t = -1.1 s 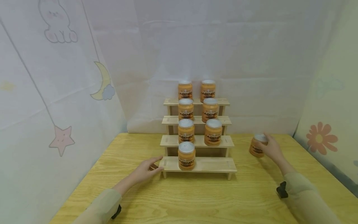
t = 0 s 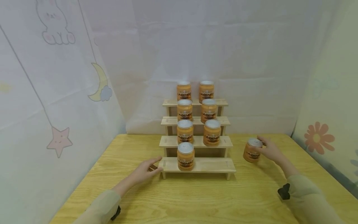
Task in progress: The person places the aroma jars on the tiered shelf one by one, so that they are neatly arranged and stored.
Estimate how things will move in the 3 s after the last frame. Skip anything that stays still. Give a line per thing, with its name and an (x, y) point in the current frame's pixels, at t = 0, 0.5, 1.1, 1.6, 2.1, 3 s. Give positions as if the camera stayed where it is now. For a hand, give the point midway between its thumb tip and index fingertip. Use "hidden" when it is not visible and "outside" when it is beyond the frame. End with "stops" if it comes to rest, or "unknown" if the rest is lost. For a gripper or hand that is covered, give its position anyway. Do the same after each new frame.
orange aroma jar with silver lid: (252, 151) (251, 156) (249, 168) (249, 169) (235, 160) (214, 158)
right hand: (250, 141) (247, 149) (243, 160) (243, 160) (229, 150) (209, 151)

